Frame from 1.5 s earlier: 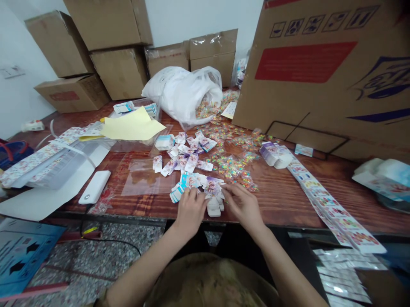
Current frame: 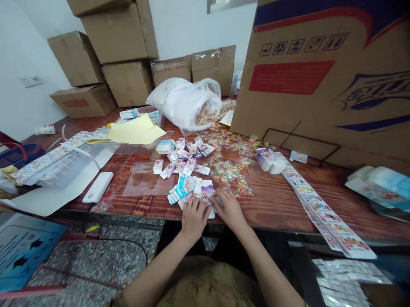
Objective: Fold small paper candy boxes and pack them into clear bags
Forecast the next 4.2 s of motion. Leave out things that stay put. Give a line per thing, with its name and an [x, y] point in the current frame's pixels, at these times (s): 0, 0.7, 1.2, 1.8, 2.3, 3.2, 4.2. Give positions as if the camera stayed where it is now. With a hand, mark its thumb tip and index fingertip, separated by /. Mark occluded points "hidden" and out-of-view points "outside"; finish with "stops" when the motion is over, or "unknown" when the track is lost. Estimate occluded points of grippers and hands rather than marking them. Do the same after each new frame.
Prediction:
left hand: [209, 206]/[206, 206] [204, 205]/[205, 203] [207, 206]/[205, 201] [207, 206]/[205, 201] [207, 205]/[205, 198] stops

